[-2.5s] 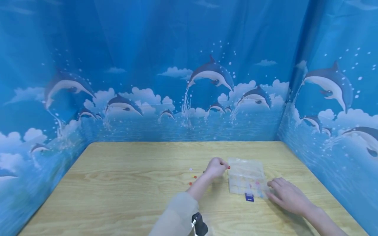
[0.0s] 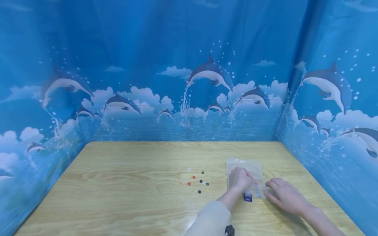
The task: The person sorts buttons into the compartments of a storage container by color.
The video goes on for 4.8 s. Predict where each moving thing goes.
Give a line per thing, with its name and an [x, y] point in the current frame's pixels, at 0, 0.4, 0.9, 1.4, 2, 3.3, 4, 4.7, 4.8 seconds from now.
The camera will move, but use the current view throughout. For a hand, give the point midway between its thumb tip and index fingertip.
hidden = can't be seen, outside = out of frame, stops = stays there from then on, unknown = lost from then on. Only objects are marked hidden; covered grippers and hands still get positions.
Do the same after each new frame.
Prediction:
left hand: [250, 181] [251, 179] [247, 174] [231, 166] [216, 162] [201, 169] [201, 173] stops

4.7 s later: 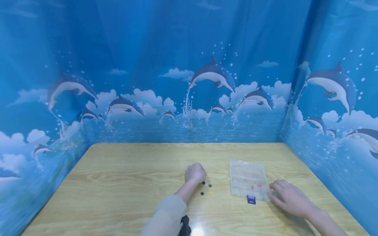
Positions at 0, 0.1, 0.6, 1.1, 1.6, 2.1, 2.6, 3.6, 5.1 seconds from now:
dark green button: hidden hidden hidden [208, 170] [216, 169] [228, 172] [242, 178] [255, 185] hidden
left hand: [201, 175] [202, 175] [202, 175] [206, 172] [214, 169] [227, 172] [240, 177] [254, 185] [255, 185]

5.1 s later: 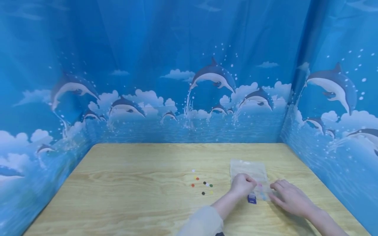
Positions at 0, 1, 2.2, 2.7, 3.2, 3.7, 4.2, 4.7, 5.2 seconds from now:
left hand: [256, 185] [236, 171] [213, 172] [210, 178] [210, 182] stops

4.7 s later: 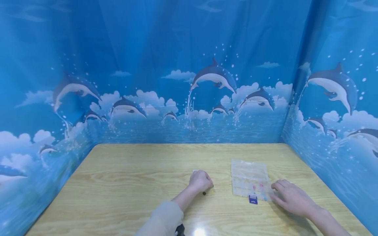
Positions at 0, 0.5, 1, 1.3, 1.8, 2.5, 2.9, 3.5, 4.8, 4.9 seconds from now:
dark green button: [213, 186] [212, 185] [212, 178] [212, 176] [216, 174] [221, 173] [226, 174] [236, 176] [252, 182] [253, 183]
left hand: [211, 186] [210, 184] [210, 178] [210, 176] [215, 175] [220, 175] [224, 176] [234, 177] [250, 182] [252, 184]

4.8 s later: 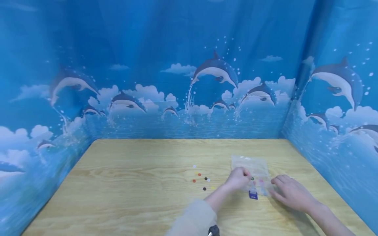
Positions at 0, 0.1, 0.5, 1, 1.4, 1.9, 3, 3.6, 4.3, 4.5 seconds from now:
dark green button: [252, 178] [254, 180] [256, 183] [258, 185] hidden hidden hidden hidden hidden hidden
left hand: [251, 178] [252, 180] [254, 184] [256, 187] [256, 186] [254, 183] [220, 167] [203, 161] [196, 162] [195, 162]

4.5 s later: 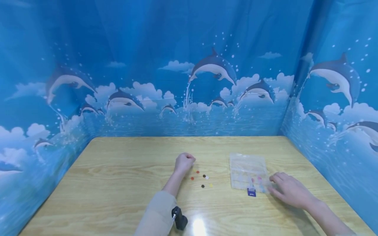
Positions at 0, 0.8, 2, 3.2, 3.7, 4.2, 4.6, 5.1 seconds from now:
white button: hidden [194, 164] hidden [193, 164] [197, 161] [210, 164] [220, 168] [229, 175]
left hand: [194, 160] [192, 164] [190, 164] [189, 163] [195, 162] [209, 165] [219, 169] [228, 176]

